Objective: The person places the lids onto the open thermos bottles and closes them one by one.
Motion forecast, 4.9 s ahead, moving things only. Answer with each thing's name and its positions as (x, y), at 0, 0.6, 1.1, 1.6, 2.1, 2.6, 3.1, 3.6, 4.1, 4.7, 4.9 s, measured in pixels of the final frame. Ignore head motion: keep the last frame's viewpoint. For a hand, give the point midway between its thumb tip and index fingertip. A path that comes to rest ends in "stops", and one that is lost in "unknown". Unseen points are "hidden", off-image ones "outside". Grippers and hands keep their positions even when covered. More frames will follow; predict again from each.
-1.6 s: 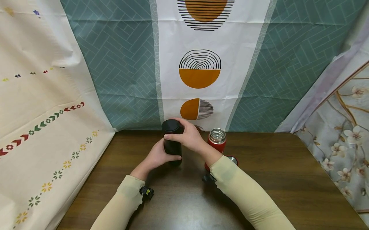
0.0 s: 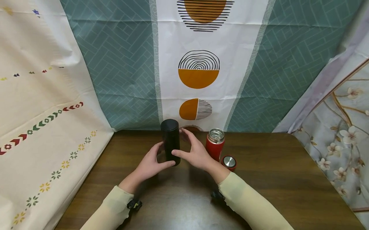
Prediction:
left hand: (168, 152) (166, 158) (168, 163) (177, 164) (187, 163) (197, 159) (207, 154) (210, 151) (214, 152) stops
right hand: (176, 140) (183, 157) (197, 169) (211, 170) (222, 168) (229, 161) (230, 159) (228, 158) (225, 160) stops

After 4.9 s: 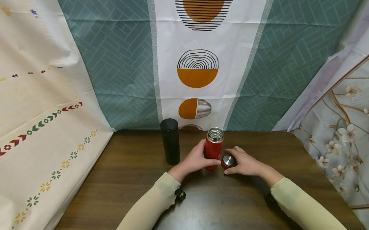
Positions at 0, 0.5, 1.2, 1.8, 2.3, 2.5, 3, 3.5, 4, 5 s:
red thermos bottle: (213, 149) (213, 148) (213, 149) (213, 149) (212, 151) (210, 152) (206, 156) (200, 164) (198, 169) (198, 172)
red lid with steel top: (229, 162) (229, 162) (229, 162) (229, 162) (229, 162) (229, 160) (229, 157) (226, 155) (221, 151) (212, 148)
left hand: (215, 151) (215, 150) (215, 151) (215, 151) (214, 153) (212, 154) (209, 158) (203, 165) (201, 171) (202, 174)
right hand: (224, 161) (224, 162) (224, 164) (224, 164) (224, 164) (224, 162) (224, 159) (220, 158) (215, 154) (207, 152)

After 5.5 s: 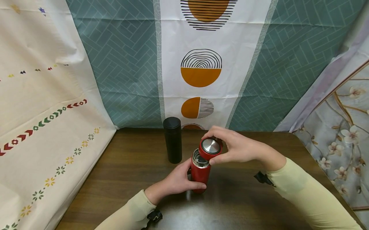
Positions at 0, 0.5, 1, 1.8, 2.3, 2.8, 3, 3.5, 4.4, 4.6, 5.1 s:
red lid with steel top: (210, 148) (205, 150) (204, 151) stops
right hand: (204, 153) (200, 155) (198, 155) (198, 158) (198, 158) (198, 155) stops

